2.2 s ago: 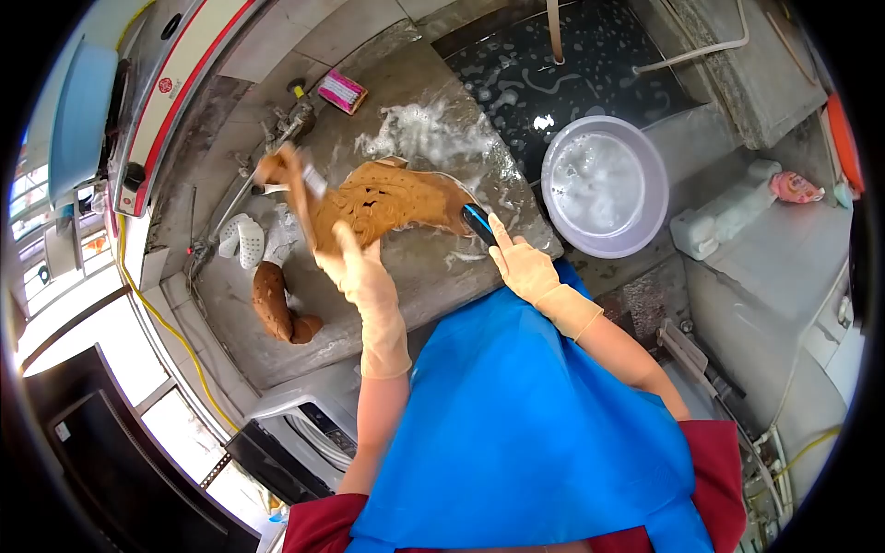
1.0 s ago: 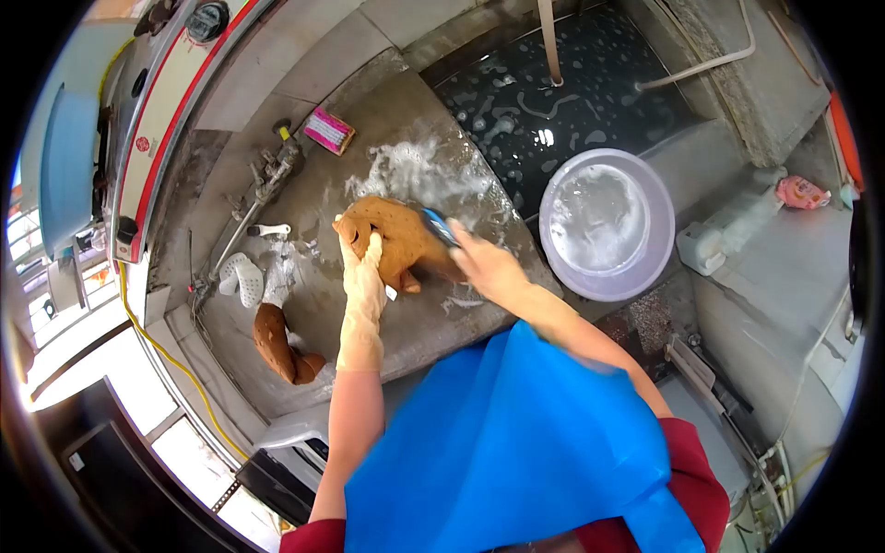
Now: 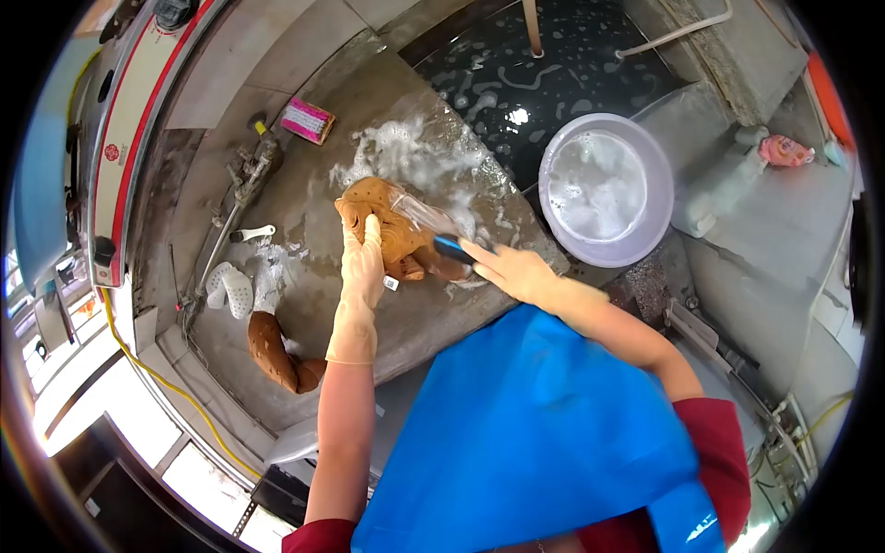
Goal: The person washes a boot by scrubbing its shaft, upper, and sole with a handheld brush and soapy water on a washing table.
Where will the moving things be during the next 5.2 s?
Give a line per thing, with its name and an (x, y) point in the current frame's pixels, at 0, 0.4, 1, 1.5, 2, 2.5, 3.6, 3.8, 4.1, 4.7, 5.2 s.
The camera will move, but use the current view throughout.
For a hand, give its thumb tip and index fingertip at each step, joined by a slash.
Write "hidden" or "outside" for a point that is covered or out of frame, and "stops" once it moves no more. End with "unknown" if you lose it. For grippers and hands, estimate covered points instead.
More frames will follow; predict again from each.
brown perforated boot: (394, 229) (392, 237) (403, 247) (399, 251) (401, 243) (389, 236) (367, 231) (361, 233) (363, 233) (367, 233) (372, 235)
blue and black scrub brush: (455, 249) (459, 260) (461, 260) (413, 200) (419, 173) (572, 158) (423, 213) (377, 178) (379, 170) (421, 168) (437, 193)
left hand: (372, 219)/(352, 207) (369, 222)/(362, 211) (377, 241)/(373, 219) (378, 235)/(373, 217) (379, 230)/(366, 213) (360, 214)/(321, 183) (439, 248)/(381, 201) (444, 245)/(387, 202) (439, 252)/(382, 204) stops
right hand: (476, 267)/(458, 241) (467, 272)/(452, 243) (480, 289)/(474, 253) (431, 223)/(427, 188) (425, 197)/(431, 163) (574, 181)/(589, 155) (445, 239)/(432, 204) (403, 209)/(392, 177) (405, 203)/(393, 172) (432, 189)/(433, 158) (446, 218)/(450, 187)

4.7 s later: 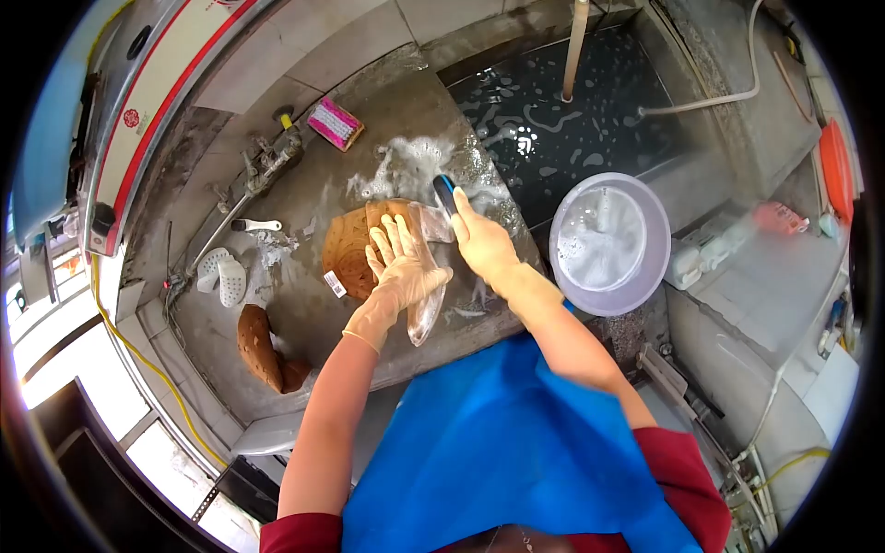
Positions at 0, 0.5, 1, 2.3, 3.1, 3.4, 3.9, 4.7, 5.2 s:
brown perforated boot: (382, 249) (386, 252) (390, 251) (420, 240) (457, 214) (452, 215) (447, 224) stops
blue and black scrub brush: (447, 196) (458, 224) (450, 254) (475, 237) (475, 222) (468, 229) (475, 204) (473, 241) (460, 247)
left hand: (449, 276)/(397, 219) (448, 279)/(397, 220) (447, 276)/(398, 216) (467, 226)/(441, 194) (470, 231)/(470, 201) (462, 226)/(465, 198) (451, 247)/(455, 217) (445, 260)/(453, 226) (436, 256)/(443, 222)
right hand: (454, 219)/(458, 189) (463, 250)/(470, 220) (457, 287)/(463, 252) (470, 273)/(487, 239) (467, 260)/(480, 229) (459, 270)/(473, 237) (462, 255)/(478, 223) (462, 275)/(481, 246) (451, 286)/(465, 252)

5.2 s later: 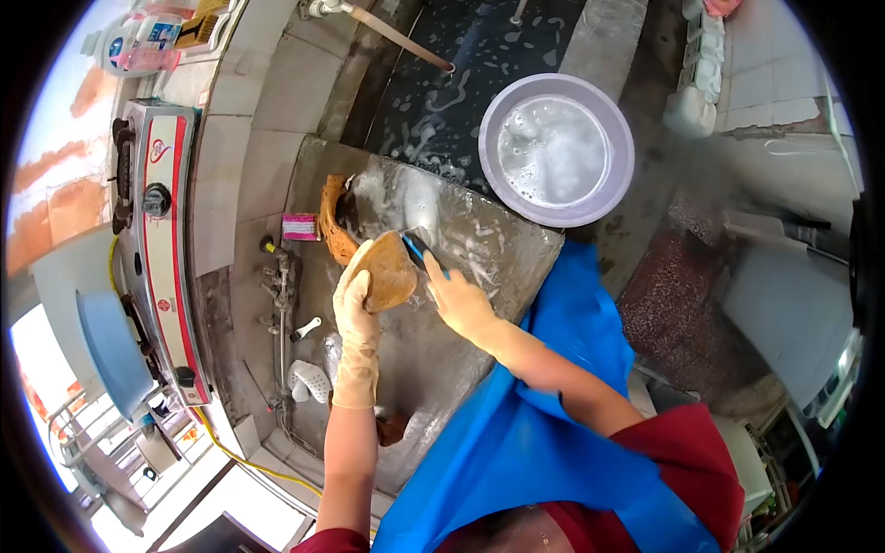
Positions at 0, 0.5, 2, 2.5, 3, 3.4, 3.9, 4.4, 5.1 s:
brown perforated boot: (368, 249) (362, 274) (371, 298) stops
blue and black scrub brush: (416, 252) (468, 248) (410, 304) (390, 301) (438, 320) (429, 327) (421, 323) (403, 321) (464, 283)
left hand: (366, 273)/(370, 245) (347, 312)/(348, 279) (432, 339)/(405, 306) (432, 333)/(409, 306) (435, 336)/(409, 307) (438, 336)/(409, 308) (437, 339)/(408, 311) (435, 338)/(409, 307) (436, 337)/(397, 311)
right hand: (431, 286)/(424, 253) (491, 288)/(486, 248) (432, 326)/(418, 293) (417, 316)/(399, 292) (448, 341)/(433, 317) (454, 351)/(439, 327) (444, 348)/(433, 320) (425, 346)/(414, 317) (478, 303)/(480, 271)

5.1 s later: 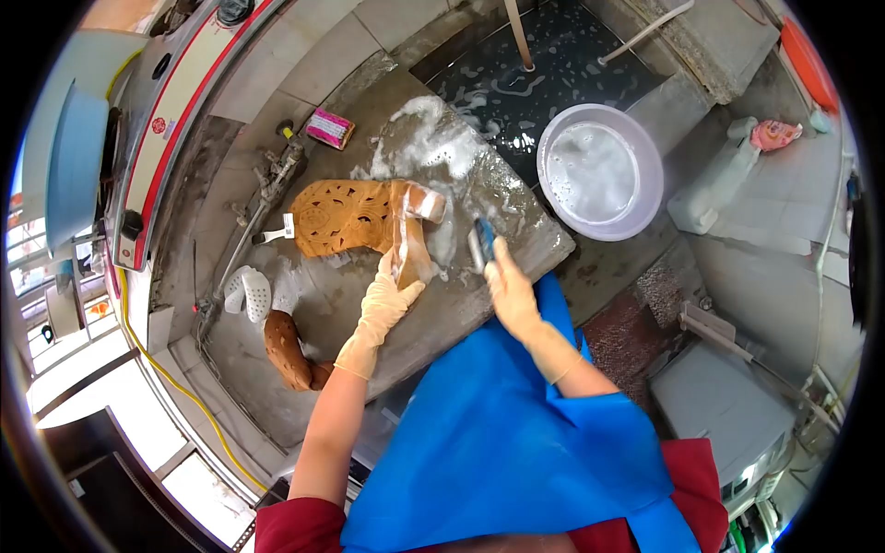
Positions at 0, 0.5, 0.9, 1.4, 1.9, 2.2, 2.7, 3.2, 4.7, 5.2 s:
blue and black scrub brush: (483, 243) (455, 215) (454, 206) (455, 224) (443, 185) (442, 203) (429, 186) (449, 187) (442, 210) (432, 211)
left hand: (426, 288)/(394, 248) (448, 253)/(391, 195) (452, 258)/(397, 204) (454, 250)/(392, 193) (452, 248)/(396, 198) (442, 240)/(398, 202) (441, 235)/(410, 206) (439, 254)/(392, 200) (443, 250)/(393, 195) (448, 245)/(398, 200)
right hand: (490, 267)/(500, 240) (460, 242)/(469, 214) (459, 235)/(472, 206) (456, 244)/(467, 221) (448, 209)/(458, 189) (447, 233)/(456, 207) (435, 223)/(444, 196) (451, 211)/(460, 191) (447, 236)/(455, 207) (439, 239)/(444, 208)

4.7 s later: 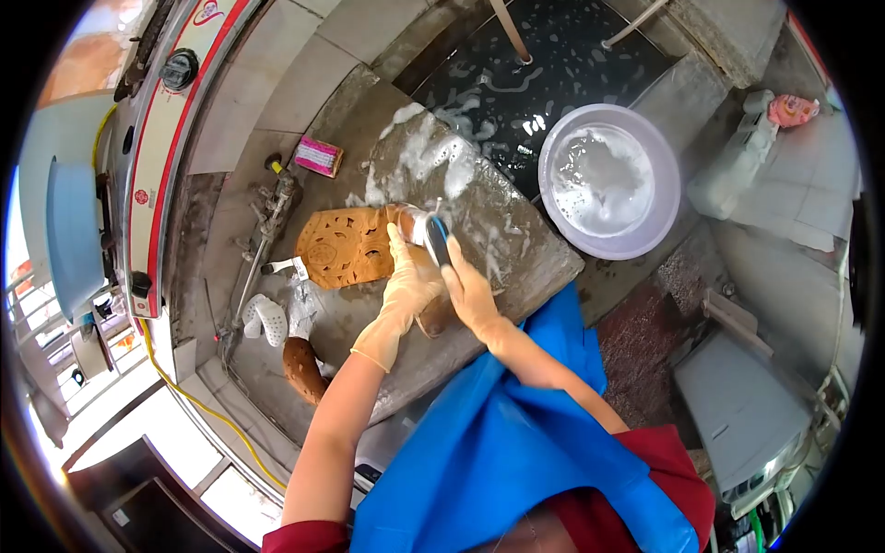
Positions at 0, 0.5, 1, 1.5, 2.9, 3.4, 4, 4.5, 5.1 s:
blue and black scrub brush: (437, 242) (428, 244) (418, 220) (438, 234) (579, 161) (438, 243) (433, 233) (551, 193) (545, 202)
left hand: (445, 277)/(388, 226) (448, 274)/(393, 230) (452, 274)/(411, 232) (447, 275)/(410, 222) (443, 283)/(386, 227) (426, 286)/(440, 258) (437, 282)/(437, 251) (439, 283)/(433, 225) (460, 289)/(423, 256)
right hand: (445, 269)/(450, 238) (437, 272)/(440, 240) (431, 260)/(435, 228) (446, 260)/(456, 229) (576, 192)/(595, 161) (452, 267)/(454, 236) (441, 256)/(452, 220) (555, 223)/(572, 191) (560, 229)/(563, 185)

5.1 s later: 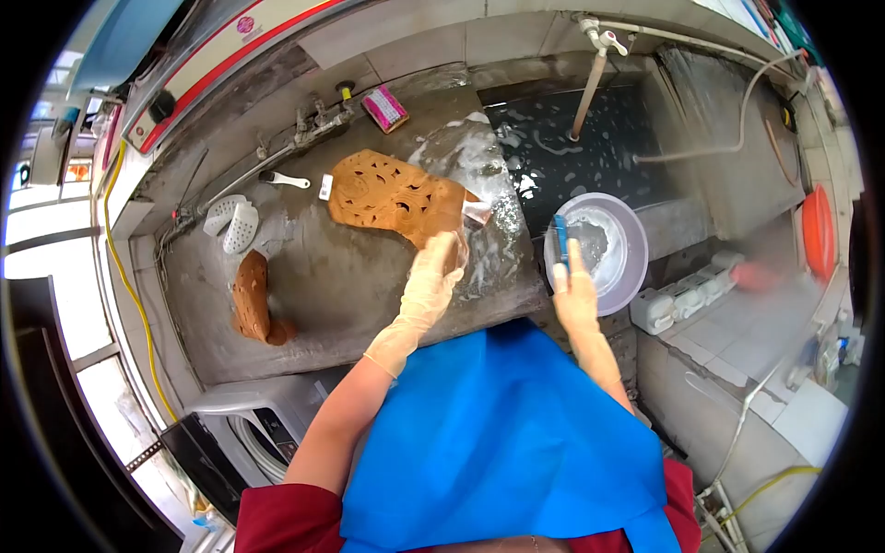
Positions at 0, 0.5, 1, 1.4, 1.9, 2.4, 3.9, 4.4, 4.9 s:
brown perforated boot: (411, 205) (409, 206) (423, 212) (424, 214) (436, 223) (458, 193) (440, 192) (459, 184) (459, 181)
blue and black scrub brush: (559, 242) (453, 198) (445, 219) (447, 238) (491, 167) (586, 234) (500, 133) (595, 240) (483, 133)
left hand: (457, 277)/(444, 235) (392, 197)/(414, 190) (427, 205)/(431, 213) (444, 224)/(424, 207) (440, 234)/(429, 199) (459, 190)/(441, 155) (437, 238)/(398, 187) (458, 212)/(444, 171) (472, 209)/(453, 163)
right hand: (560, 266)/(576, 237) (461, 218)/(468, 190) (447, 246)/(460, 216) (455, 249)/(469, 213) (489, 181)/(502, 163) (584, 251)/(599, 235) (509, 160)/(507, 140) (592, 256)/(608, 238) (491, 164)/(490, 138)

